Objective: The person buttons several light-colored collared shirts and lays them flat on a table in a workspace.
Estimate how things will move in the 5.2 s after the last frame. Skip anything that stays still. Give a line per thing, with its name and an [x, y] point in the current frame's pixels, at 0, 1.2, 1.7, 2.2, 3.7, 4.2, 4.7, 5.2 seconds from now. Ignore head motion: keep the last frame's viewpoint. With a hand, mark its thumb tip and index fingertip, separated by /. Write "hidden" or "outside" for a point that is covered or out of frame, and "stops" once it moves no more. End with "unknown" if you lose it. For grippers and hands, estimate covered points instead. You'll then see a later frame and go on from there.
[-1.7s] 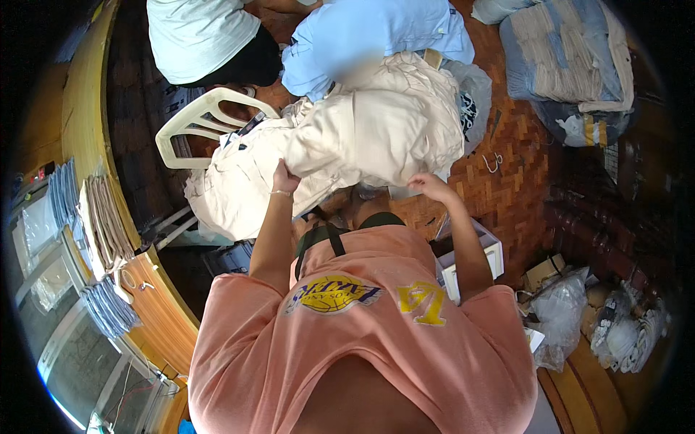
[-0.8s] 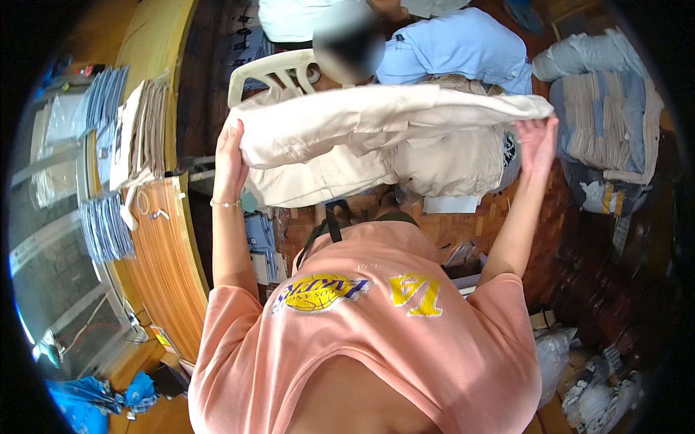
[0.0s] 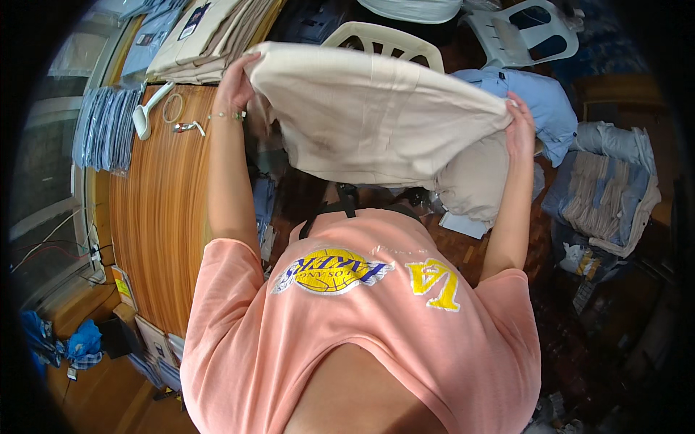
cream collared shirt: [375, 114] [354, 76] [262, 171] stops
blue plaid cloth: hidden hidden hidden [97, 380] [116, 370] [114, 364] [144, 358] [161, 354]
left hand: [258, 52]/[270, 51] [275, 93]/[274, 87] [271, 217]/[256, 212] [118, 325]/[115, 322] outside/[115, 421] [136, 428]/[128, 428] [148, 414]/[148, 410] [142, 411]/[155, 415]
right hand: [509, 102]/[508, 93] [479, 124]/[483, 116] [441, 173]/[440, 174] [228, 157]/[224, 155] [186, 224]/[177, 215] [186, 229]/[177, 220] stops

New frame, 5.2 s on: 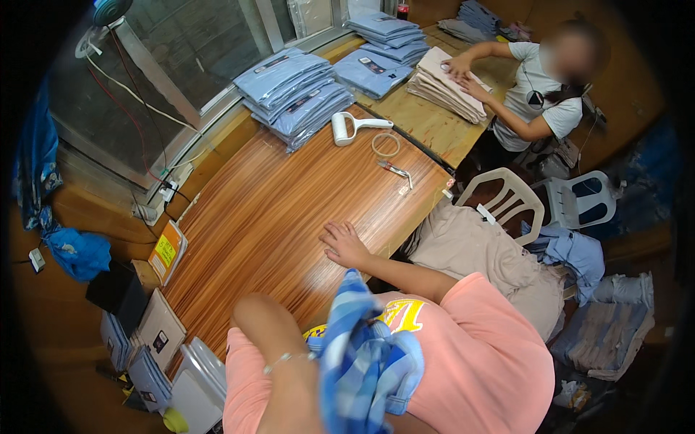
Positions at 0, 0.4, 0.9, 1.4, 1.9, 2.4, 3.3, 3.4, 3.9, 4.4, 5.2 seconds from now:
blue plaid cloth: [358, 358] [478, 356] [472, 336] [392, 325] [424, 316] [419, 271] [328, 400] [333, 392] [229, 272] [217, 310] [53, 257]
left hand: outside [465, 428]/[479, 427] [424, 420]/[467, 407] [373, 383]/[394, 391] [580, 279]/[602, 243] [425, 402]/[453, 376] [324, 391]/[331, 370] [328, 372]/[332, 345] [192, 278]/[173, 243] [191, 315]/[183, 298] [42, 239]/[42, 234]
right hand: [328, 252]/[324, 237] [331, 251]/[327, 235] [328, 252]/[324, 237] [330, 251]/[326, 236] [333, 247]/[327, 233] [333, 250]/[327, 237] [333, 245]/[328, 233] [336, 245]/[330, 233] [278, 253]/[268, 240] [197, 304]/[183, 293] [281, 276]/[273, 264]

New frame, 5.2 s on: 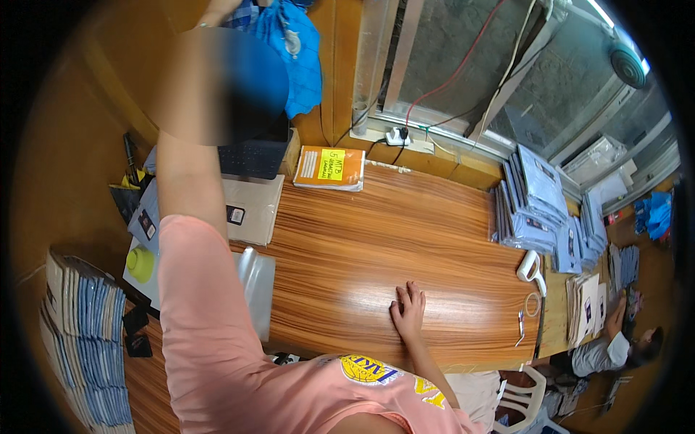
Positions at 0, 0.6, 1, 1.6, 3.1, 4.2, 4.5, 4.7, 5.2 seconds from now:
blue plaid cloth: [244, 15] [244, 61] [244, 61] hidden hidden hidden hidden hidden hidden
left hand: outside [296, 2]/outside [449, 250]/[457, 215] outside outside outside unknown
right hand: [396, 303]/[401, 289] [391, 301]/[397, 286] [392, 303]/[394, 292] [446, 428]/[448, 425] outside outside unknown

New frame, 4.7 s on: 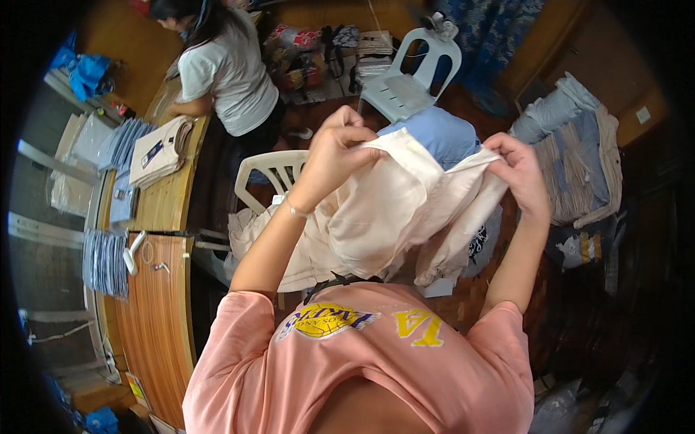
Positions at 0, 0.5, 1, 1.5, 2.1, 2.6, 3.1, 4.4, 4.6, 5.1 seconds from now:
cream collared shirt: [402, 206] [406, 229] [408, 235] [401, 237] [407, 235] [379, 235] [324, 268] [332, 238] [349, 244] [370, 230]
small white sticker: hidden hidden hidden hidden hidden [392, 173] [201, 234] hidden hidden hidden
left hand: [380, 156]/[378, 143] [399, 204]/[395, 201] [410, 206]/[413, 201] [402, 205]/[404, 202] [401, 202]/[405, 199] [342, 207]/[348, 207] [310, 237]/[316, 236] [305, 205]/[312, 204] [317, 225]/[320, 223] [323, 205]/[324, 200]
right hand: [487, 164]/[484, 155] [414, 201]/[414, 199] [418, 204]/[419, 201] [410, 200]/[411, 201] [412, 198]/[411, 198] [393, 174]/[390, 174] [201, 235]/[203, 233] [352, 217]/[352, 224] [369, 219]/[374, 219] [411, 204]/[413, 199]

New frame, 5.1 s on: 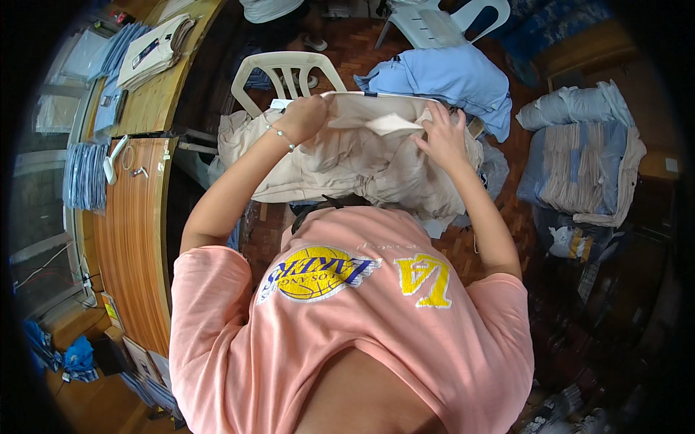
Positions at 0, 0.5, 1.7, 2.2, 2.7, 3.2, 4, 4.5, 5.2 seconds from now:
cream collared shirt: [375, 146] [396, 148] [399, 182] [399, 174] [389, 177] [388, 176] [384, 181] [386, 177] [370, 123]
left hand: [325, 110]/[328, 106] [369, 136]/[380, 129] [408, 165]/[407, 161] [402, 148]/[402, 141] [389, 156]/[387, 148] [385, 159]/[381, 151] [377, 171]/[374, 166] [375, 173]/[371, 167] [357, 24]/[354, 13]
right hand: [425, 130]/[428, 125] [437, 98]/[437, 95] [424, 161]/[430, 155] [432, 157]/[437, 152] [421, 165]/[425, 160] [418, 169]/[423, 165] [412, 181]/[416, 176] [412, 182]/[415, 177] [443, 144]/[437, 140]

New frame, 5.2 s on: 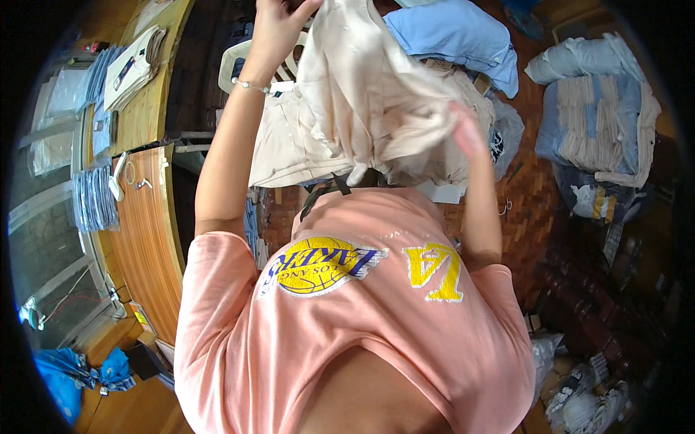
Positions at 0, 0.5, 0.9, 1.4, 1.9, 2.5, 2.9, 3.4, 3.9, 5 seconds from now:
cream collared shirt: [364, 92] [414, 132] [404, 129] [389, 122] [327, 103] [279, 110] [304, 130] stops
cream collared shirt: hidden hidden hidden hidden [437, 131] [437, 131] [437, 131] [437, 131] [443, 125] [468, 129]
left hand: outside [347, 126]/[341, 130] [342, 111]/[349, 115] [320, 105]/[326, 106] [201, 86]/[212, 86] [187, 163]/[192, 164] [222, 184]/[219, 188] [346, 147]/[346, 140] [448, 180]/[450, 181] [470, 120]/[478, 120]
right hand: [446, 105]/[439, 101] [506, 124]/[507, 123] [448, 137]/[446, 140] [484, 136]/[474, 132] [465, 95]/[463, 86] [372, 116]/[367, 110] [414, 168]/[414, 164] [440, 177]/[434, 179] [433, 184]/[428, 181] [448, 122]/[457, 124]

